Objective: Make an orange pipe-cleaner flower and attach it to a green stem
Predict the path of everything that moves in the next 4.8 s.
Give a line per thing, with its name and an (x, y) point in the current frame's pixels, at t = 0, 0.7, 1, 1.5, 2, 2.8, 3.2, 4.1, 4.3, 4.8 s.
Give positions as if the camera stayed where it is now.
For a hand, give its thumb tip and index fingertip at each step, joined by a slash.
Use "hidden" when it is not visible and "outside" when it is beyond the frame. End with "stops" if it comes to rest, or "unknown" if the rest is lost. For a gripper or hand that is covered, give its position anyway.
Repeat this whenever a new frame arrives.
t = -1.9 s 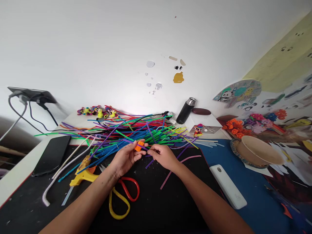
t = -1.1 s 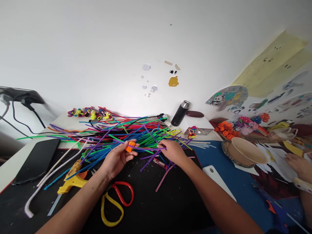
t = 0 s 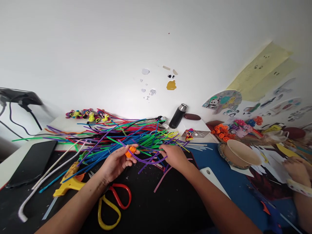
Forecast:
orange coiled pipe-cleaner flower: (131, 152) (132, 151) (132, 152) (125, 146) (122, 143) (126, 143) (124, 144) (131, 148) (131, 148) (132, 151)
purple pipe cleaner: (146, 162) (148, 163) (142, 158) (142, 151) (146, 154) hidden hidden hidden hidden hidden
green pipe cleaner: hidden hidden hidden hidden hidden hidden (148, 130) (123, 137) (122, 136) (129, 137)
left hand: (132, 147)/(137, 146) (132, 147)/(136, 144) (134, 147)/(137, 145) (125, 141)/(126, 139) (119, 141)/(123, 136) (126, 141)/(130, 138) (121, 138)/(129, 140) (134, 148)/(136, 143) (133, 147)/(135, 144) (134, 148)/(134, 148)
right hand: (161, 151)/(159, 152) (149, 158)/(148, 159) (144, 161)/(144, 166) (156, 157)/(155, 162) (151, 150)/(151, 150) (148, 143)/(147, 143) (157, 137)/(158, 140) (137, 156)/(142, 161) (134, 156)/(138, 161) (138, 158)/(143, 164)

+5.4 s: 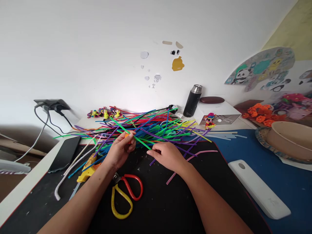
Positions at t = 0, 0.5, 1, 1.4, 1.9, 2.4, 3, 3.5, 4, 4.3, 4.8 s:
orange coiled pipe-cleaner flower: (127, 136) (136, 142) (119, 138) (133, 141) (144, 150) (147, 145) stops
green pipe cleaner: (133, 136) (138, 140) (139, 139) (145, 120) (138, 127) (136, 126) (140, 124) (142, 123) (141, 124) (142, 122) (146, 122)
left hand: (135, 134)/(136, 134) (144, 140)/(144, 142) (123, 128)/(123, 129) (142, 142)/(139, 143) (147, 153)/(149, 148) (150, 146)/(146, 146) (146, 146)/(149, 141) (148, 145)/(149, 142) (153, 148)/(152, 140) stops
right hand: (147, 151)/(156, 157) (149, 147)/(152, 152) (147, 149)/(154, 157) (157, 135)/(156, 140) (153, 139)/(153, 144) (150, 139)/(150, 145) (152, 138)/(153, 145) (153, 136)/(154, 146) (153, 137)/(155, 145) (153, 137)/(156, 145) (151, 139)/(155, 145)

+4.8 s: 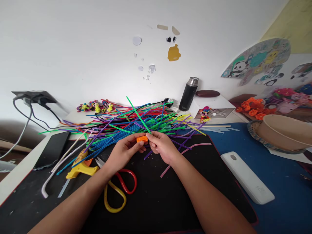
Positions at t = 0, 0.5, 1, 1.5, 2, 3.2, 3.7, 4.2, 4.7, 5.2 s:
orange coiled pipe-cleaner flower: (142, 139) (143, 148) (141, 152) stops
green pipe cleaner: (139, 116) (138, 112) (114, 128) (108, 129) (112, 127) (80, 128) (81, 146) (99, 132) (95, 131) (102, 123)
left hand: (145, 141)/(147, 135) (146, 150)/(145, 145) (139, 137)/(140, 140) (124, 125)/(126, 126) (128, 128)/(130, 127) (140, 136)/(140, 138) (140, 136)/(141, 138) (136, 132)/(138, 133) (139, 136)/(141, 137) (141, 136)/(139, 141)
right hand: (145, 133)/(149, 140) (148, 128)/(146, 136) (137, 143)/(141, 151) (147, 130)/(147, 133) (145, 133)/(147, 137) (144, 139)/(146, 143) (142, 139)/(145, 142) (143, 135)/(144, 137) (143, 136)/(145, 139) (144, 141)/(145, 145)

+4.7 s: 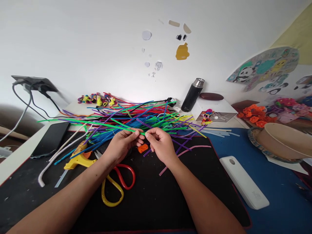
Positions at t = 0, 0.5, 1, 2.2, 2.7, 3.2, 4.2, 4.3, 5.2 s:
green pipe cleaner: (97, 124) (105, 116) (107, 111) (108, 98) (98, 116) (104, 118) (101, 119) (97, 125) (127, 106)
left hand: (142, 133)/(142, 134) (144, 133)/(140, 138) (140, 130)/(137, 136) (145, 136)/(141, 140) (141, 131)/(139, 135) (143, 132)/(141, 138) (145, 136)/(141, 138) (145, 137)/(142, 138) (146, 138)/(140, 143)
right hand: (146, 133)/(146, 137) (145, 138)/(146, 142) (143, 138)/(142, 139) (143, 145)/(144, 147) (143, 136)/(144, 137) (145, 137)/(147, 140) (144, 136)/(144, 139) (144, 136)/(145, 138) (143, 142)/(145, 145)

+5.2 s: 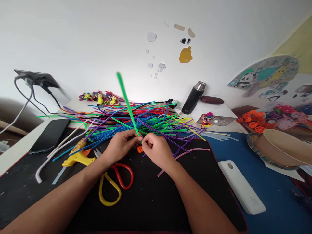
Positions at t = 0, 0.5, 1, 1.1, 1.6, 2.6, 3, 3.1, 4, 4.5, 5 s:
green pipe cleaner: (128, 105) (106, 117) (101, 121) (97, 122) (116, 100) (120, 121) (129, 101) (122, 102) (101, 125) (119, 121) (117, 113)
right hand: (143, 142)/(144, 145) (143, 137)/(144, 139) (144, 137)/(145, 141) (144, 138)/(145, 142) (143, 142)/(144, 145) (144, 136)/(145, 141) (142, 141)/(144, 144) (142, 139)/(144, 142) (143, 135)/(145, 137) (143, 137)/(144, 141) (140, 138)/(142, 140)

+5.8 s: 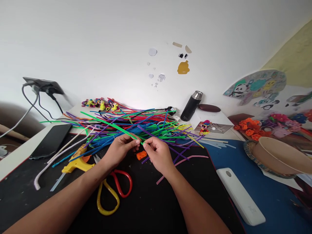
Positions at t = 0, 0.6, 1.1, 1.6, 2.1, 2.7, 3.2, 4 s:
green pipe cleaner: (112, 125) (115, 119) (114, 136) (133, 116) (110, 128) (105, 130) (124, 127) (121, 130)

